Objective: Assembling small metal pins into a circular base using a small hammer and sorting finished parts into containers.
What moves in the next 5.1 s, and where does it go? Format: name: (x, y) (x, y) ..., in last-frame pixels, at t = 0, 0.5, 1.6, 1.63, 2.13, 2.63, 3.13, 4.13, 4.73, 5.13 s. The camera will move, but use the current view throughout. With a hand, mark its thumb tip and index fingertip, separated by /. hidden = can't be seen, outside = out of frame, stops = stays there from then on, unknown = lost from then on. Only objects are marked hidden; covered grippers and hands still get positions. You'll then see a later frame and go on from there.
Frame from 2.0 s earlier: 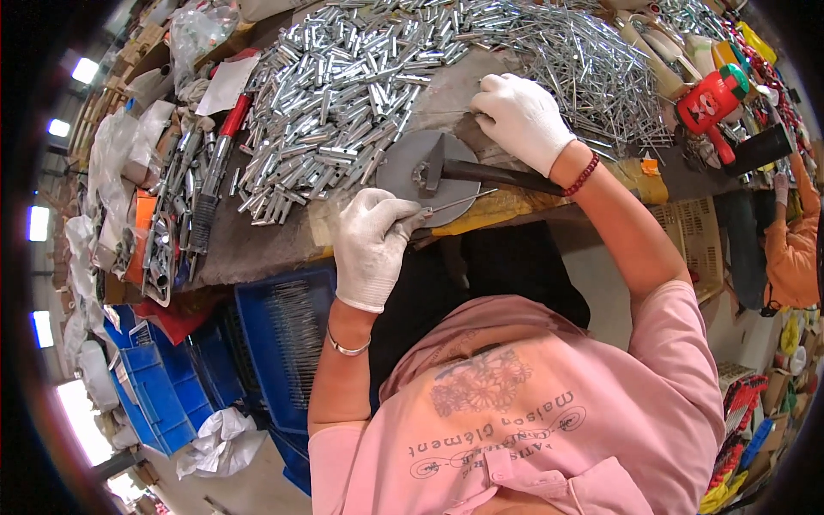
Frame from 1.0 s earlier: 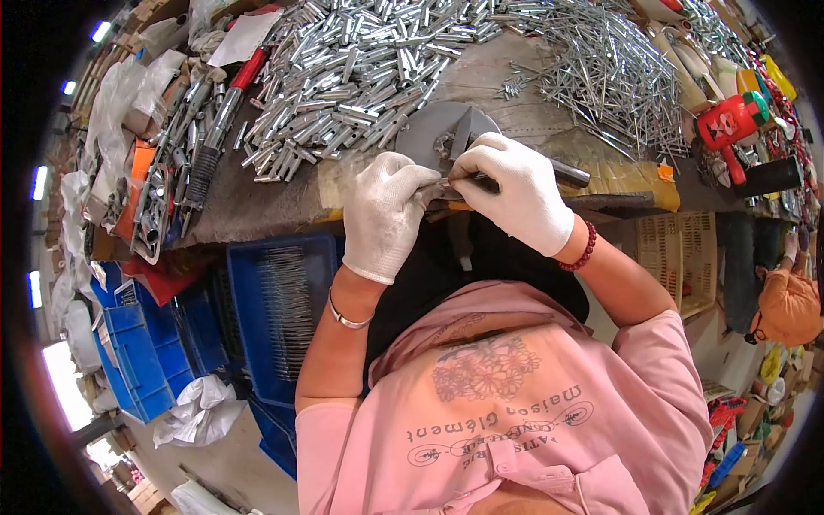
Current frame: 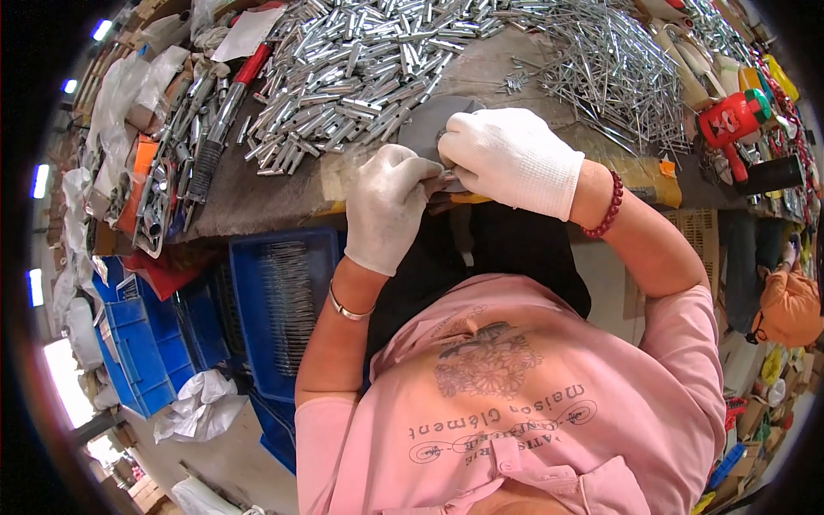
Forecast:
metal sleeve with thin rod: (445, 176) (445, 175) (447, 178) (446, 179) (445, 202) (336, 258) hidden hidden hidden hidden
silver metal sleeve: hidden hidden hidden hidden hidden hidden hidden hidden (281, 153) (428, 170)
left hand: (433, 182)/(434, 171) (433, 178)/(432, 168) (434, 186)/(430, 175) (434, 187)/(429, 175) (439, 208)/(414, 169) (321, 253)/(299, 236) (287, 265)/(275, 270) (327, 145)/(307, 129) (300, 148)/(285, 132) (422, 175)/(430, 163)
right hand: (460, 168)/(466, 160) (474, 160)/(467, 152) (504, 182)/(499, 163) (500, 194)/(499, 177) (471, 250)/(466, 238) (505, 179)/(489, 139) (517, 175)/(502, 141) (487, 188)/(477, 176) (582, 123)/(584, 121) (569, 115)/(572, 111)

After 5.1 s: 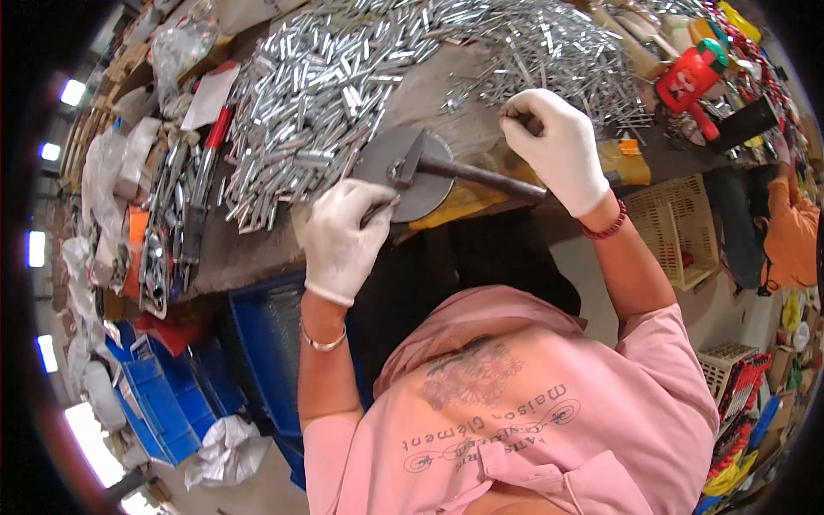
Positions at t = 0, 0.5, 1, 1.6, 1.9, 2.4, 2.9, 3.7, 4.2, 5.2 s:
small hammer: (461, 171) (461, 171) (461, 171) (461, 171) (461, 171) (461, 171) (461, 171) (439, 170) (429, 161) (448, 158)
silver metal sleeve: (385, 205) (387, 208) (386, 202) (393, 211) (393, 212) (397, 208) (396, 209) (395, 207) (394, 211) (330, 251)
thin metal rod: (525, 121) (423, 200) (417, 194) (433, 194) (436, 194) (418, 201) (422, 200) (427, 197) (429, 198) (374, 287)
left hand: (382, 210)/(385, 198) (387, 216)/(380, 204) (384, 209)/(378, 199) (388, 213)/(385, 208) (391, 215)/(390, 209) (389, 212)/(388, 204) (391, 214)/(388, 205) (391, 215)/(387, 205) (390, 217)/(385, 207) (346, 268)/(318, 251)
right hand: (511, 120)/(512, 115) (450, 198)/(447, 192) (447, 192)/(442, 190) (457, 154)/(446, 146) (464, 113)/(466, 110) (420, 187)/(415, 184) (413, 197)/(409, 195) (476, 197)/(441, 172) (459, 177)/(439, 153) (456, 209)/(433, 173)

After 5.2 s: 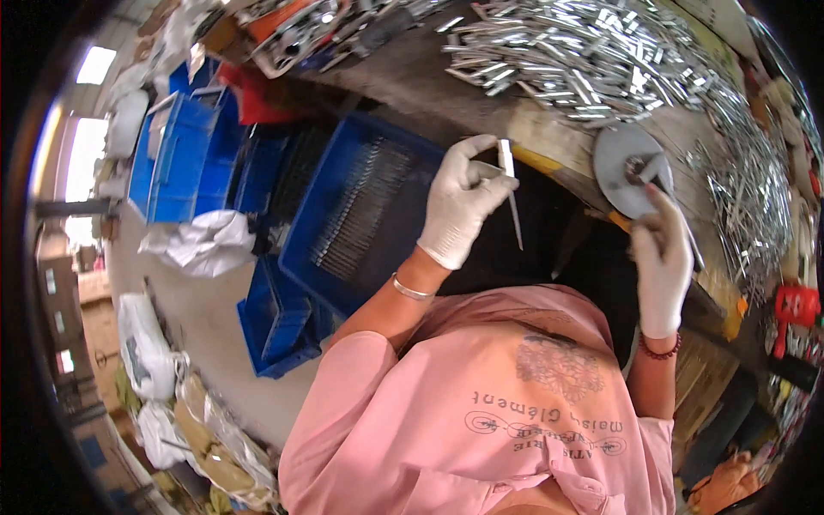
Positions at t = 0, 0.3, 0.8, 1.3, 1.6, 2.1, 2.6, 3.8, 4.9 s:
silver metal sleeve: (506, 160) (377, 189) hidden hidden hidden hidden hidden hidden hidden
thin metal rod: (516, 221) (404, 207) hidden hidden hidden hidden hidden hidden hidden
silver metal sleeve: hidden hidden hidden hidden hidden hidden hidden (486, 93) (605, 185)
left hand: (511, 186)/(491, 148) (384, 184)/(370, 175) (358, 168)/(343, 162) (430, 87)/(416, 65) (477, 88)/(462, 58) (514, 97)/(510, 82) (522, 93)/(515, 77) (504, 103)/(503, 74) (595, 186)/(603, 176)
right hand: (636, 230)/(646, 190) (651, 215)/(653, 180) (654, 221)/(655, 185) (639, 221)/(634, 202) (635, 223)/(628, 207) (638, 223)/(636, 209) (646, 203)/(641, 185) (637, 249)/(648, 236) (633, 209)/(638, 206)

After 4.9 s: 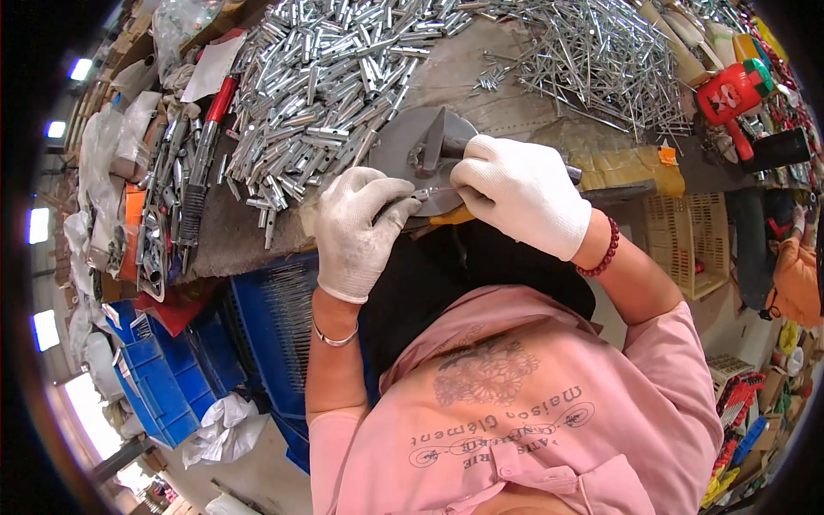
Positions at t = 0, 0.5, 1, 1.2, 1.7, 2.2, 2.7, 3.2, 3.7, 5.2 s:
small hammer: (453, 148) (453, 148) (453, 148) (453, 148) (453, 148) (453, 148) (453, 148) hidden hidden (442, 169)
thin metal rod: (445, 189) (441, 194) (463, 180) hidden hidden hidden (440, 185) (442, 194) hidden (451, 186)
left hand: (410, 203)/(406, 192) (412, 203)/(409, 193) (409, 203)/(404, 197) (415, 206)/(411, 202) (425, 197)/(419, 192) (429, 205)/(423, 198) (416, 200)/(411, 195) (418, 198)/(414, 193) (420, 200)/(418, 190) (416, 198)/(407, 193)
right hand: (464, 188)/(466, 182) (456, 192)/(458, 184) (488, 92)/(489, 84) (484, 97)/(484, 91) (433, 178)/(390, 157) (448, 198)/(402, 173) (446, 169)/(401, 135) (444, 176)/(397, 149) (435, 175)/(391, 154) (506, 187)/(445, 157)

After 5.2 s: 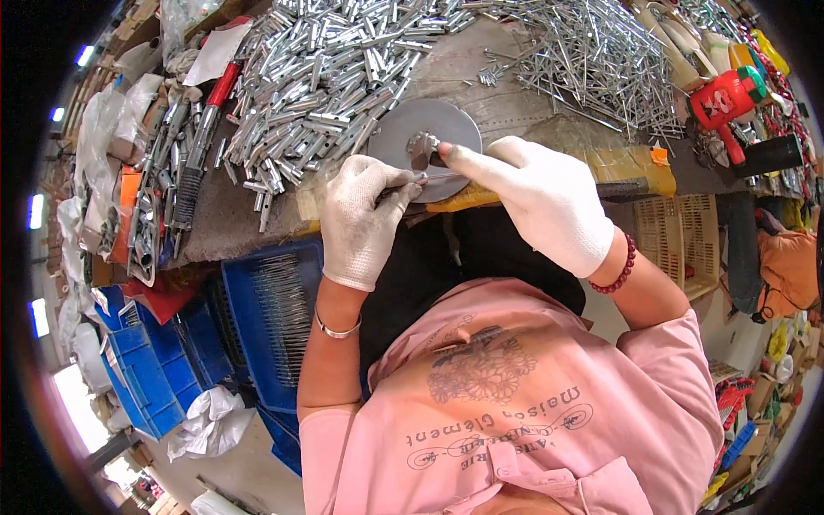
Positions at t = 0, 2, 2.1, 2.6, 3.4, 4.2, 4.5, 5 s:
small hammer: (440, 157) (466, 132) (466, 132) (481, 145) (448, 172) (470, 135) stops
silver metal sleeve: (416, 184) (411, 184) (412, 182) (413, 182) (403, 186) (420, 186) (402, 202) (294, 285)
thin metal rod: (448, 176) (448, 175) (446, 175) (454, 168) (465, 158) (445, 226) (429, 244) (333, 298)
left hand: (412, 188)/(405, 182) (404, 195)/(417, 168) (405, 193)/(418, 166) (406, 191)/(408, 178) (409, 190)/(402, 181) (410, 217)/(391, 179) (414, 224)/(378, 186) (303, 290)/(289, 285)
right hand: (503, 178)/(445, 145) (485, 174)/(481, 170) (486, 174)/(479, 166) (517, 164)/(494, 121) (505, 198)/(453, 168) (459, 247)/(450, 236) (438, 268)/(431, 253) (483, 166)/(462, 139)

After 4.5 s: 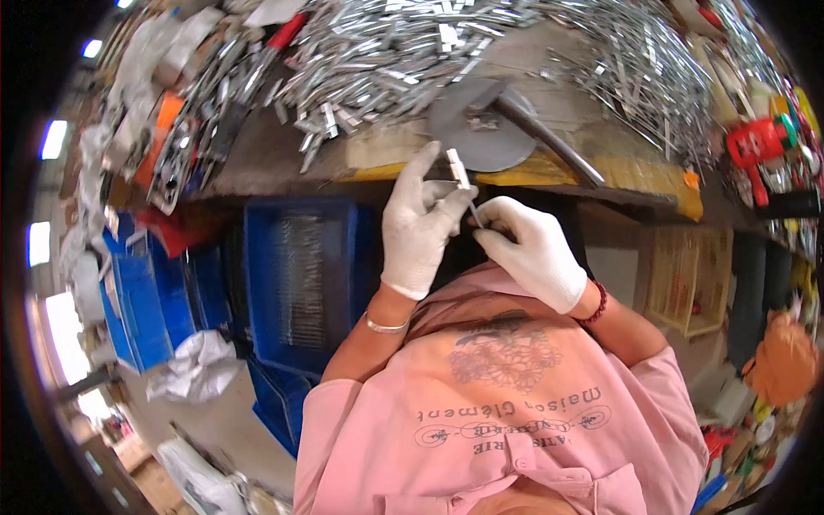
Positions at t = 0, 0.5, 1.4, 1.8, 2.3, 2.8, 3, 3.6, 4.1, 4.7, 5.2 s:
silver metal sleeve: (458, 170) (318, 236) hidden hidden hidden hidden hidden hidden hidden hidden hidden
thin metal rod: (475, 215) (355, 257) hidden hidden hidden hidden hidden hidden hidden hidden hidden
silver metal sleeve: hidden hidden hidden (310, 146) (446, 145) (470, 151) (469, 151) (469, 157) (471, 159) (477, 153) (479, 153)
thin metal rod: hidden hidden hidden hidden (633, 119) (510, 156) (501, 154) (490, 157) (520, 158) (507, 155) (497, 153)
left hand: (466, 192)/(436, 150) (327, 242)/(314, 235) (263, 183)/(256, 186) (308, 160)/(298, 147) (436, 152)/(434, 126) (467, 155)/(468, 145) (465, 158)/(466, 146) (466, 161)/(462, 152) (467, 164)/(466, 156) stops
right hand: (479, 239)/(474, 224) (541, 154)/(526, 126) (531, 174)/(520, 158) (594, 161)/(597, 156) (643, 140)/(643, 127) (532, 161)/(534, 156) (530, 159)/(530, 155) (517, 161)/(512, 156) (548, 82)/(543, 80) (502, 147)/(502, 142) (512, 154)/(504, 136)

